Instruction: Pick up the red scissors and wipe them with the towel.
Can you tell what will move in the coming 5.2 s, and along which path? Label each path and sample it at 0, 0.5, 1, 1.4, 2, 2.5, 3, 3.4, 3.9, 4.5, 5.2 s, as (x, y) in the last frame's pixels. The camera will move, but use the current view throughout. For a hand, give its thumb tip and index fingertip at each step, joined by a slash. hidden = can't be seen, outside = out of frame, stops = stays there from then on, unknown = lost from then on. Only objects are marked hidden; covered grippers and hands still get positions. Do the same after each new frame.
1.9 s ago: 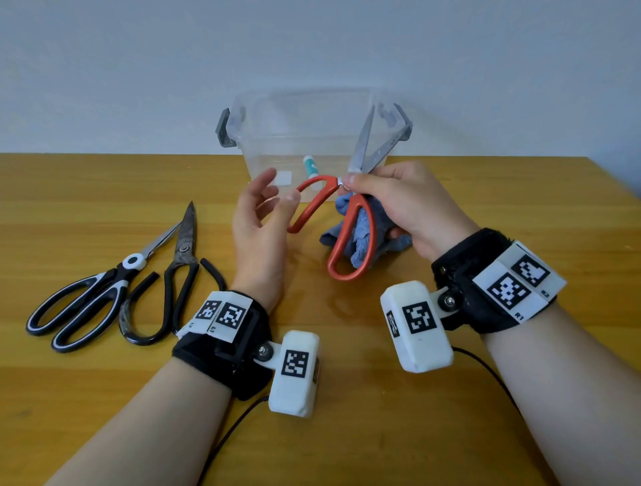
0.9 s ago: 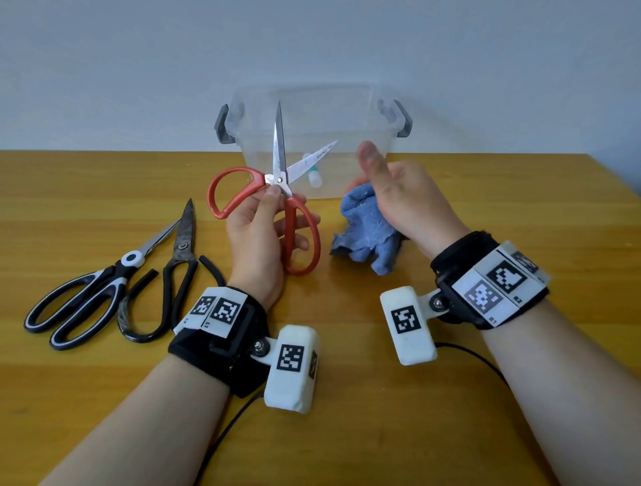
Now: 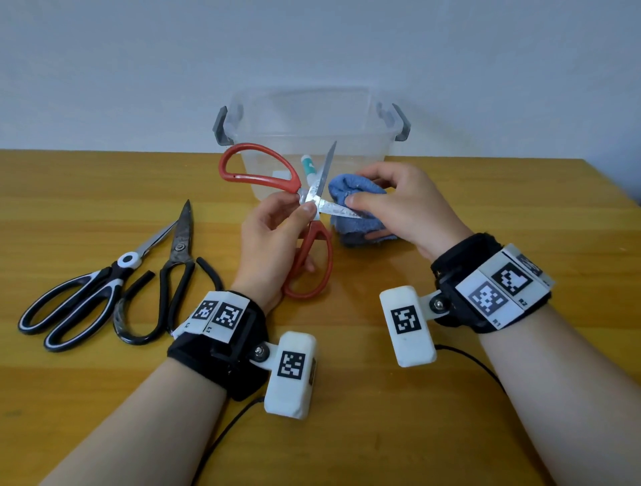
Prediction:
red-handled scissors: (314, 202) (319, 209) (325, 219) (324, 217) (321, 217) (327, 219) (324, 221) (329, 222) (328, 220) (328, 220) (319, 215)
blue towel: (359, 206) (361, 197) (350, 220) (352, 219) (355, 218) (352, 219) (351, 219) (365, 211) (367, 210) (365, 212) (366, 195)
left hand: (313, 204)/(311, 206) (315, 212)/(314, 216) (329, 222)/(326, 226) (330, 224)/(324, 225) (318, 221)/(313, 222) (325, 226)/(322, 225) (324, 227)/(322, 227) (328, 226)/(322, 226) (330, 226)/(322, 222) (326, 226)/(322, 223) (320, 219)/(313, 218)
right hand: (347, 195)/(344, 176) (354, 187)/(345, 173) (327, 215)/(325, 209) (330, 208)/(336, 207) (342, 207)/(341, 199) (335, 206)/(337, 204) (324, 217)/(333, 211) (354, 193)/(373, 204) (362, 189)/(384, 204) (356, 192)/(377, 207) (373, 190)/(378, 175)

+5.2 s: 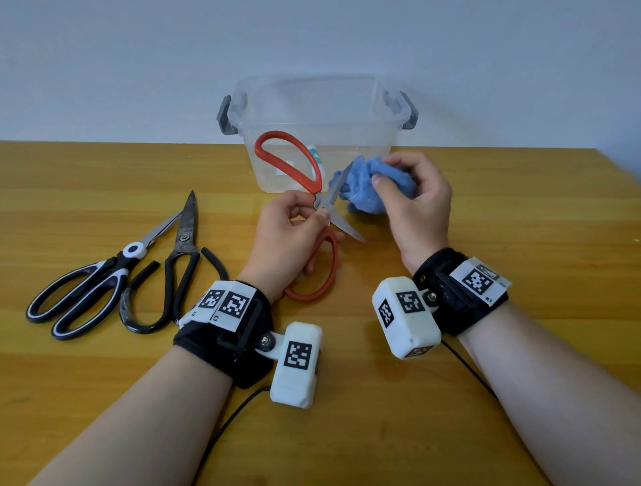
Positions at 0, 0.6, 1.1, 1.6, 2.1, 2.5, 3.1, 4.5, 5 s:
red-handled scissors: (324, 204) (330, 208) (329, 207) (326, 205) (331, 208) (337, 212) (331, 211) stops
blue towel: (373, 184) (361, 199) (364, 202) (369, 199) (365, 205) (376, 199) (357, 213) (357, 206) (363, 206)
left hand: (325, 209)/(318, 208) (330, 213)/(322, 212) (328, 212)/(322, 209) (327, 211)/(320, 210) (332, 215)/(326, 213) (337, 217)/(332, 217) (333, 216)/(328, 215) stops
right hand: (380, 179)/(384, 164) (346, 194)/(345, 188) (354, 188)/(353, 184) (365, 178)/(369, 173) (352, 188)/(357, 182) (371, 177)/(378, 182) (339, 202)/(359, 207) (341, 204)/(340, 202) (351, 196)/(349, 194)

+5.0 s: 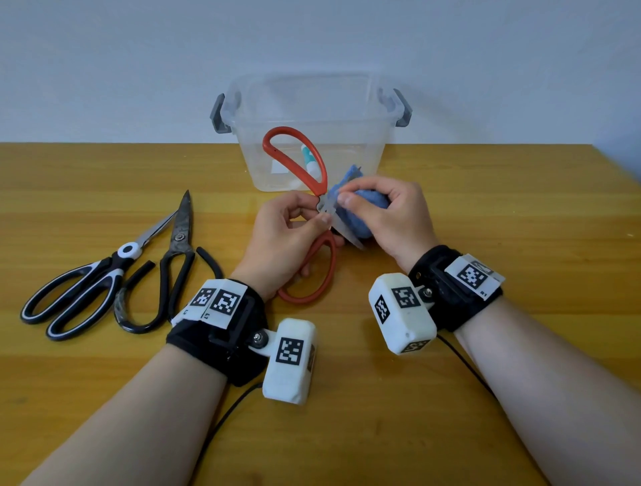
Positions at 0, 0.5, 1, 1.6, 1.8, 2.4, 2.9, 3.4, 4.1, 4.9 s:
right hand: (345, 194)/(343, 192) (333, 203)/(336, 190) (357, 180)/(372, 191) (339, 194)/(357, 201) (350, 187)/(374, 199) (355, 180)/(381, 195) (336, 196)/(361, 207) (366, 175)/(386, 193) (326, 209)/(328, 190) (331, 207)/(332, 202)

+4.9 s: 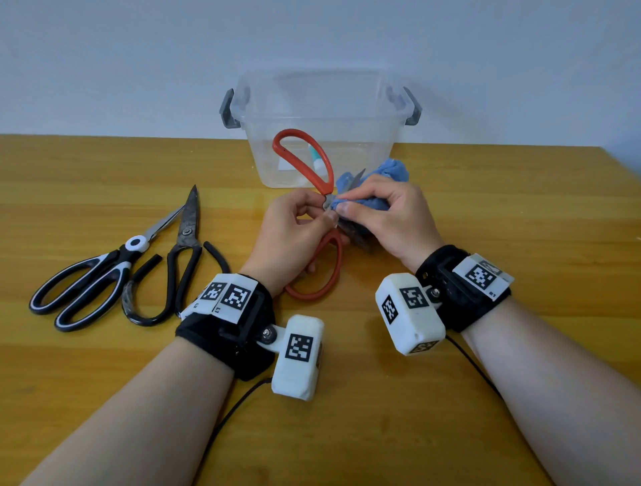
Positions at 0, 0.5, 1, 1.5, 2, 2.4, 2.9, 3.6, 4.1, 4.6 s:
blue towel: (367, 195) (367, 194) (362, 197) (381, 184) (367, 197) (364, 200) (357, 204) (361, 203) (373, 196) (371, 197)
left hand: (330, 210)/(323, 208) (340, 215)/(332, 209) (336, 212)/(329, 211) (329, 211)/(323, 207) (336, 215)/(327, 212) (336, 216)/(327, 212) (337, 217)/(328, 213) (336, 216)/(331, 212) (339, 219)/(332, 216) (341, 220)/(335, 217)
right hand: (339, 204)/(340, 200) (347, 194)/(349, 195) (337, 205)/(341, 204) (388, 162)/(392, 159) (357, 185)/(356, 186) (348, 194)/(349, 193) (341, 198)/(348, 204) (351, 188)/(360, 196) (377, 174)/(384, 184) (371, 177)/(383, 191)

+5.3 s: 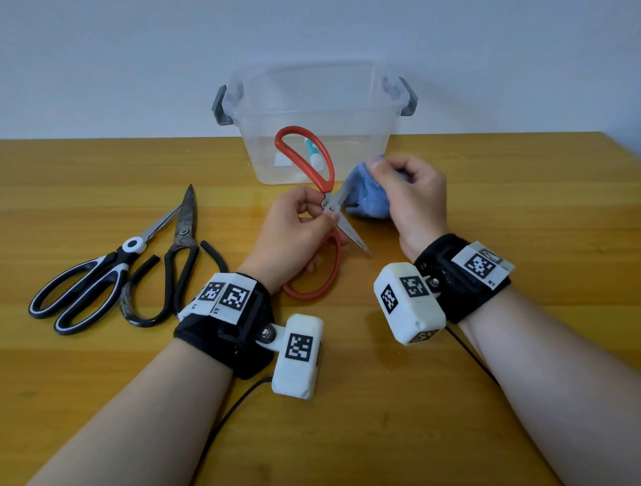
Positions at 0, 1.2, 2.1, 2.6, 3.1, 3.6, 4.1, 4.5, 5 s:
red-handled scissors: (333, 204) (332, 205) (323, 200) (328, 202) (327, 205) (329, 207) (325, 200) (323, 195) (321, 197)
blue towel: (369, 190) (356, 195) (357, 196) (357, 210) (387, 211) (364, 219) (387, 215) (384, 197) (349, 211)
left hand: (333, 212)/(324, 210) (334, 211)/(328, 212) (321, 198)/(319, 208) (322, 200)/(321, 210) (322, 201)/(318, 210) (324, 202)/(320, 213) (323, 197)/(322, 210) (322, 193)/(320, 205) (316, 192)/(321, 203)
right hand: (370, 160)/(373, 166) (331, 193)/(343, 200) (332, 204)/(335, 208) (336, 197)/(342, 201) (355, 242)/(362, 239) (334, 218)/(345, 216) (360, 250)/(366, 245) (369, 169)/(373, 181) (326, 210)/(339, 196)

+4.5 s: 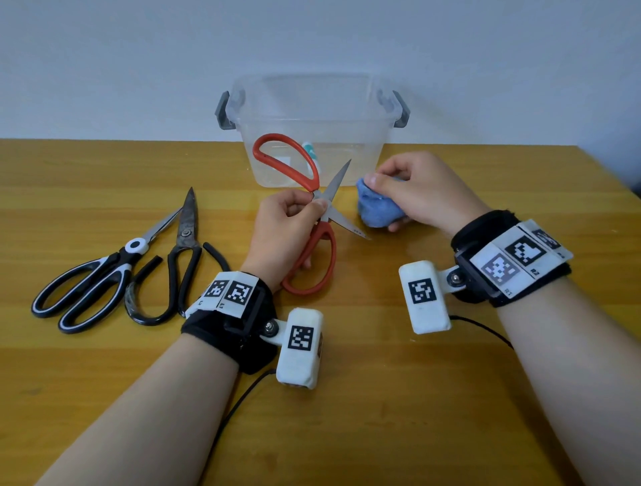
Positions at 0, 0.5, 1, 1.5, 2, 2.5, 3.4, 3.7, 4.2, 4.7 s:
red-handled scissors: (322, 200) (321, 202) (320, 193) (320, 190) (321, 190) (318, 186) (335, 201) (338, 206) (328, 199) (340, 206)
blue towel: (380, 202) (347, 215) (397, 183) (348, 190) (356, 189) (353, 193) (357, 206) (372, 196) (355, 207) (371, 202)
left hand: (321, 198)/(319, 210) (316, 197)/(320, 208) (316, 190)/(316, 203) (316, 187)/(316, 201) (319, 189)/(318, 201) (315, 188)/(316, 197) (335, 205)/(333, 213) (339, 205)/(333, 216) (328, 201)/(328, 210) (340, 209)/(336, 216)
right hand: (366, 176)/(370, 188) (325, 214)/(337, 201) (394, 156)/(403, 168) (353, 192)/(360, 179) (356, 169)/(367, 202) (345, 175)/(342, 176) (344, 186)/(336, 194) (379, 162)/(357, 179) (330, 197)/(326, 202) (363, 172)/(352, 183)

